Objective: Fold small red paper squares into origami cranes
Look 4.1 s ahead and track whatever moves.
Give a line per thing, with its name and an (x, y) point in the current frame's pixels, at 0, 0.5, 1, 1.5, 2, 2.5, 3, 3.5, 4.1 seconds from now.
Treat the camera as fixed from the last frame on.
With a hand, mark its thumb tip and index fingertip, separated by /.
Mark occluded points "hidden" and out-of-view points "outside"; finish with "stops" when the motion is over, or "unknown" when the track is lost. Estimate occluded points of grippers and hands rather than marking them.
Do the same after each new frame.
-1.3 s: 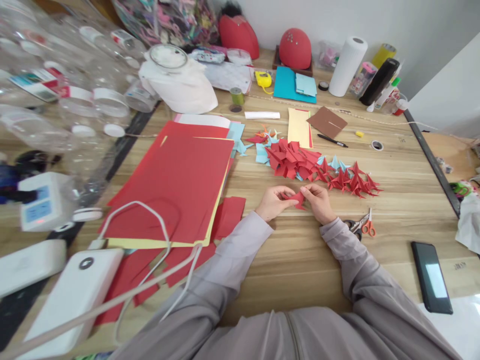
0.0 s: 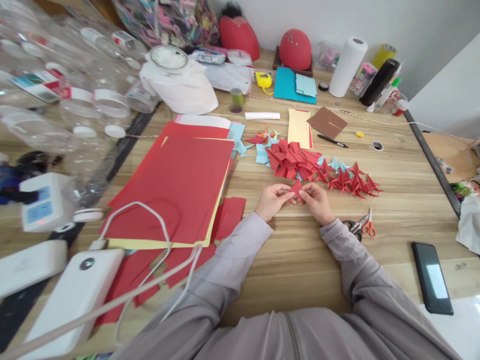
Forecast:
small folded red paper: (296, 190) (294, 187) (296, 193) (294, 192) (295, 193) (294, 191) (290, 190) (288, 183) (288, 189)
left hand: (298, 194)/(294, 191) (293, 189)/(291, 182) (296, 193)/(293, 190) (297, 195)/(286, 185) (297, 194)/(291, 187) (293, 189)/(289, 183) (291, 187)/(286, 177) (290, 187)/(284, 179) (295, 193)/(289, 181)
right hand: (298, 191)/(301, 192) (299, 190)/(301, 185) (300, 189)/(300, 188) (295, 193)/(298, 193) (296, 194)/(298, 195) (299, 190)/(299, 197) (292, 198)/(296, 204) (294, 195)/(295, 202) (301, 188)/(300, 189)

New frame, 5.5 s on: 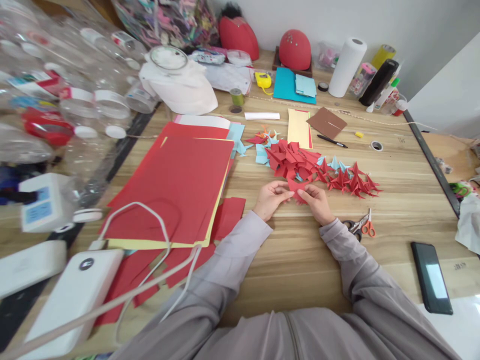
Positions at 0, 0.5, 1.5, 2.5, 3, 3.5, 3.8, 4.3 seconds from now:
left hand: (297, 193)/(293, 186) (297, 194)/(292, 186) (297, 194)/(291, 188) (299, 195)/(293, 188) (293, 188)/(289, 187) (294, 189)/(294, 177) (295, 191)/(296, 184) (289, 185)/(289, 177)
right hand: (298, 191)/(298, 195) (303, 185)/(304, 190) (300, 188)/(299, 189) (301, 187)/(300, 190) (302, 187)/(301, 189) (304, 185)/(303, 189) (302, 187)/(301, 192) (309, 182)/(307, 189)

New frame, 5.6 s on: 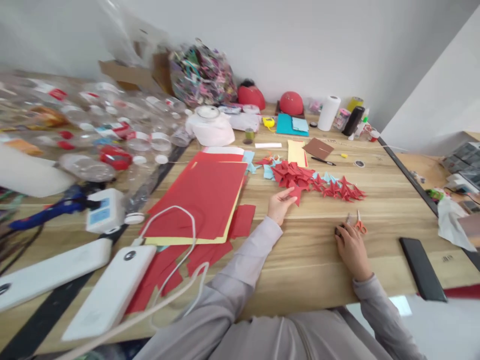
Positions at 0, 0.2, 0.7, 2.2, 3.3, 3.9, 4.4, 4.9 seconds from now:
black-handled scissors: (344, 229) (343, 231) (343, 232) (305, 224) stops
left hand: (299, 199)/(295, 188) (300, 201)/(295, 190) (299, 200)/(296, 193) (299, 198)/(298, 192) (303, 206)/(296, 187) (302, 208)/(297, 187) (301, 205)/(296, 186) (301, 211)/(300, 187)
right hand: (337, 235)/(336, 228) (343, 236)/(343, 232) (343, 238)/(346, 231) (303, 224)/(298, 228) stops

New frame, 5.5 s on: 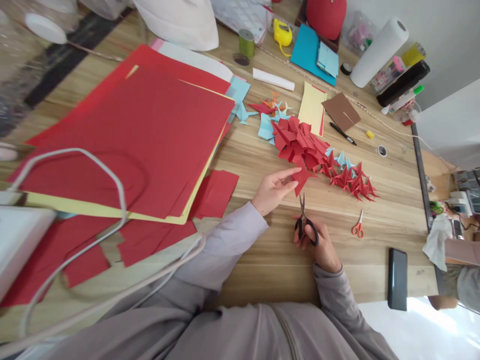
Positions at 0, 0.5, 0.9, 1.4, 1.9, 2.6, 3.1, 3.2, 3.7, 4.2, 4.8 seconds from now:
black-handled scissors: (305, 221) (303, 221) (303, 221) (303, 221) (303, 220) (303, 220) (303, 219) (303, 219) (303, 219) (304, 220) (341, 221)
right hand: (305, 225)/(292, 219) (301, 224)/(291, 218) (301, 223)/(291, 218) (301, 222)/(292, 218) (300, 223)/(292, 217) (299, 223)/(292, 218) (299, 223)/(291, 217) (299, 223)/(291, 217) (299, 222)/(292, 216) (299, 224)/(293, 219) (338, 224)/(345, 218)

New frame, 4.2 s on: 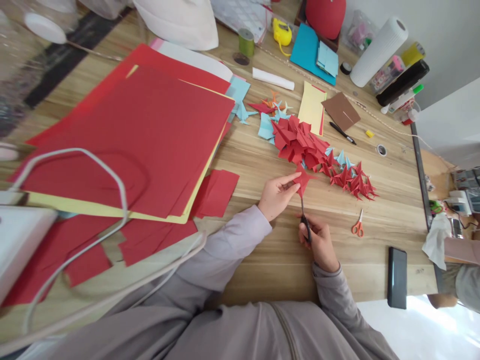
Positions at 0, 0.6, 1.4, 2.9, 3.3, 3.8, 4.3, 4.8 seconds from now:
small folded red paper: (302, 181) (297, 177) (309, 185) (302, 185) (302, 182) (302, 189) (307, 190) (303, 189)
black-handled scissors: (304, 219) (341, 221) (353, 221) stops
left hand: (302, 185)/(301, 172) (297, 179)/(296, 168) (292, 181)/(307, 177) (299, 186)/(295, 181) (296, 178)/(291, 177) (300, 186)/(297, 183) (304, 197)/(305, 190) (303, 193)/(302, 191)
right hand: (299, 223)/(293, 218) (338, 224)/(344, 217) (316, 193)/(318, 180) (304, 186)/(307, 176) (306, 183)/(314, 166) (308, 185)/(305, 182) (310, 185)/(307, 182) (304, 188)/(301, 184)

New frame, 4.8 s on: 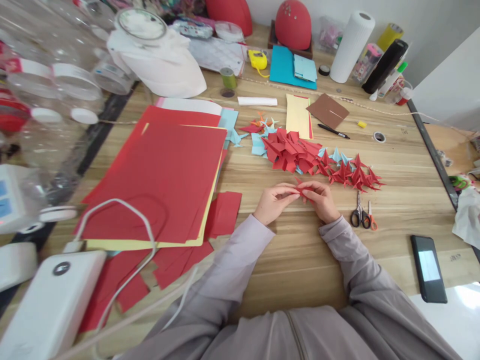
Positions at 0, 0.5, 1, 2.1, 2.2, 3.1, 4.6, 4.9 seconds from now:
left hand: (301, 196)/(301, 195) (300, 191)/(295, 194) (298, 192)/(291, 194) (297, 188)/(291, 191) (297, 189)/(291, 192) (300, 191)/(290, 192) (300, 192)/(292, 186) (300, 194)/(291, 186)

